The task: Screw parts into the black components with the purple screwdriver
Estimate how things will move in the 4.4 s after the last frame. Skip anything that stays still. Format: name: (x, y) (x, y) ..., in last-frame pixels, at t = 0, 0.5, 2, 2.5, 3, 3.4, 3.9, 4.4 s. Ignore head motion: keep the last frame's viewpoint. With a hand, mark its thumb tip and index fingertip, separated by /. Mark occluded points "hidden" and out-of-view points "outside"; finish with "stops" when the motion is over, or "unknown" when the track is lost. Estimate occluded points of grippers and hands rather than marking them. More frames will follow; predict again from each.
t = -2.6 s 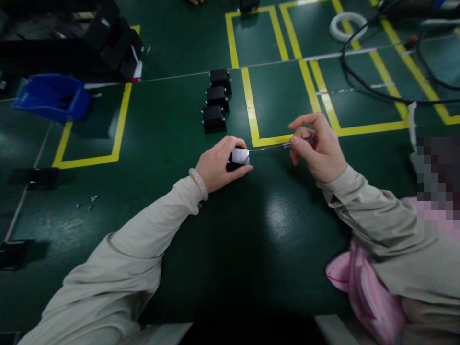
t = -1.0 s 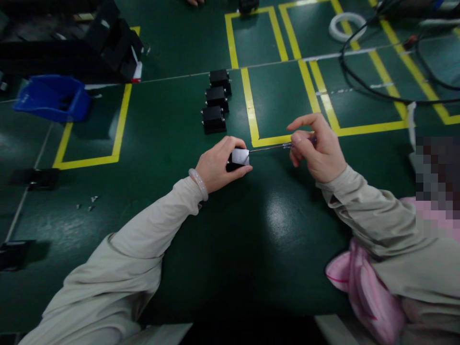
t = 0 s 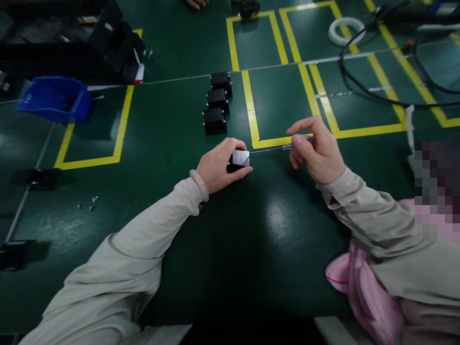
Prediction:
purple screwdriver: (285, 148) (284, 147) (283, 139) (281, 144) (280, 144) (280, 145) (270, 146) (252, 143)
right hand: (289, 137)/(293, 136) (287, 140)/(290, 139) (286, 128)/(284, 130) (284, 131)/(285, 136) (286, 133)/(283, 131) (284, 133)/(283, 133) (273, 139)/(264, 132) (244, 131)/(244, 127)

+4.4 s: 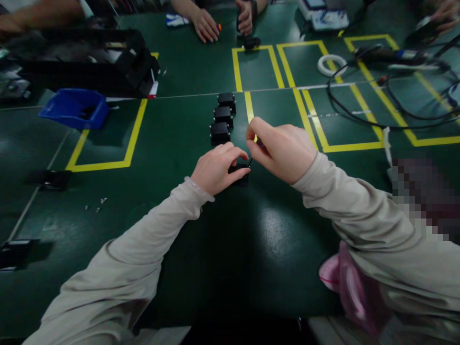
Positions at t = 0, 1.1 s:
purple screwdriver: (254, 153) (271, 149)
right hand: (248, 143)/(248, 140) (272, 144)/(263, 139)

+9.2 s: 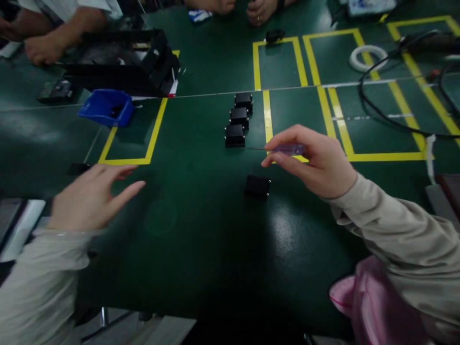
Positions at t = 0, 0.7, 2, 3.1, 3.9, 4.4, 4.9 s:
purple screwdriver: (276, 149) (296, 177) (289, 178) (292, 189) hidden hidden hidden
left hand: (158, 182)/(152, 167) (265, 198)/(266, 180) (269, 197)/(272, 175) stops
right hand: (271, 160)/(266, 153) (286, 171)/(292, 178) (277, 177)/(282, 182) (279, 184)/(284, 191) (279, 189)/(283, 196) (275, 191)/(281, 195) (278, 188)/(281, 193)

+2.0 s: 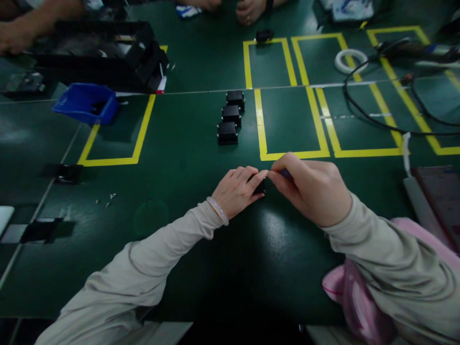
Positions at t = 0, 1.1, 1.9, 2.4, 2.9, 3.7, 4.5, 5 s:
purple screwdriver: (282, 173) (285, 183) hidden hidden hidden hidden (284, 174) (282, 176)
right hand: (271, 172)/(276, 178) (273, 179)/(278, 186) (273, 184)/(277, 191) (269, 186)/(275, 190) (273, 183)/(275, 188) (271, 185)/(274, 189) (272, 184)/(273, 190) (277, 181)/(270, 182)

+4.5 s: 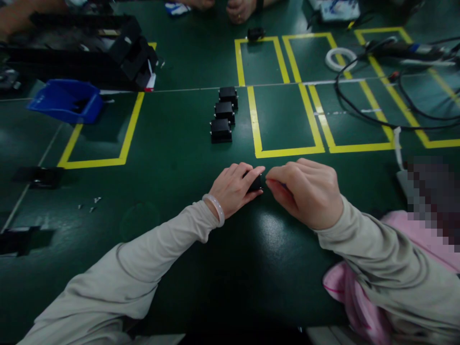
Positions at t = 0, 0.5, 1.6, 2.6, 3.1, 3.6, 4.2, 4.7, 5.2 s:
black box-shaped component: (252, 182) (251, 182) (250, 172) (250, 172) (250, 173) (249, 173) (249, 173) (244, 172) (244, 171)
left hand: (261, 191)/(261, 169) (260, 191)/(260, 170) (256, 182)/(258, 161) (257, 180)/(258, 160) (258, 180)/(259, 163) (258, 180)/(259, 164) (255, 182)/(258, 160) (251, 179)/(252, 161) (247, 177)/(256, 163)
right hand: (268, 179)/(269, 186) (273, 176)/(266, 177) (277, 161)/(280, 164) (275, 166)/(277, 170) (280, 162)/(276, 163) (276, 165)/(276, 167) (277, 166)/(279, 169) (286, 158)/(281, 158) (286, 154)/(285, 156)

